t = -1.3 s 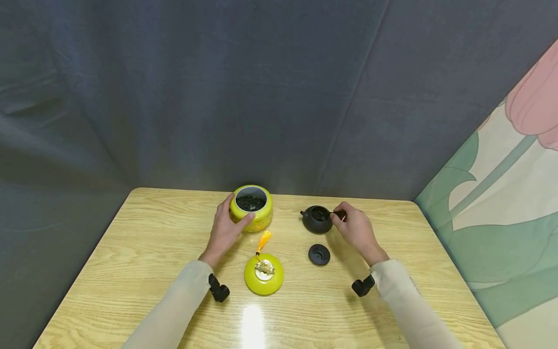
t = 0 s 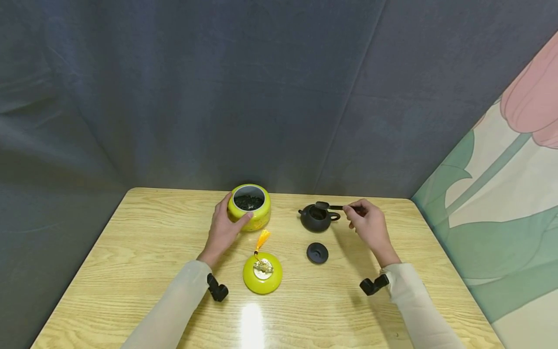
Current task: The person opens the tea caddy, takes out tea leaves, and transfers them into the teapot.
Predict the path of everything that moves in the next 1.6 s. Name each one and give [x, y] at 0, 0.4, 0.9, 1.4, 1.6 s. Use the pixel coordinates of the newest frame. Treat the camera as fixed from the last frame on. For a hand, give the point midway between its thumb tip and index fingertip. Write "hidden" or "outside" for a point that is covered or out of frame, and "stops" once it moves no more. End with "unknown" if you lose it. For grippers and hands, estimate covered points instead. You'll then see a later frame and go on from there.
dark long-handled tea scoop: [339, 207] [331, 202] [308, 196] [285, 192] hidden
right hand: [352, 208] [344, 204] [321, 197] [297, 193] unknown

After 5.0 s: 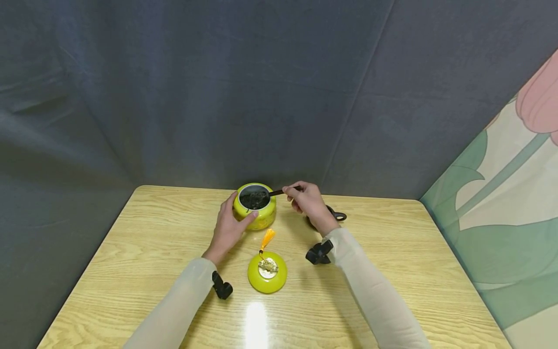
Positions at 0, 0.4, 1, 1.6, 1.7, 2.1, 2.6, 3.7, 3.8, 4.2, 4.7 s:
dark long-handled tea scoop: [279, 192] [285, 190] [300, 189] [322, 191] [329, 193] [338, 201] [345, 212] [339, 213] [341, 213] [347, 213] [370, 219]
right hand: [291, 192] [297, 190] [313, 189] [337, 191] [344, 194] [354, 203] [360, 213] [344, 216] [347, 216] [361, 215] [385, 222]

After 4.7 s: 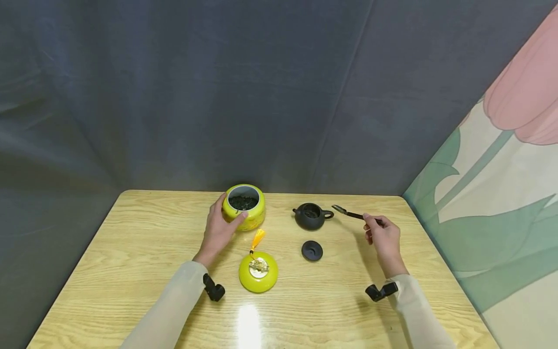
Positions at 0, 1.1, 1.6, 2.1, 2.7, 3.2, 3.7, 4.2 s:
dark long-handled tea scoop: [357, 215] [362, 232] stops
left hand: [241, 203] [238, 202] [234, 199] [247, 202] [281, 207] [302, 210] [311, 206] unknown
right hand: [371, 217] [373, 244] [374, 242] [359, 234] [327, 247] [319, 250] [319, 251] unknown

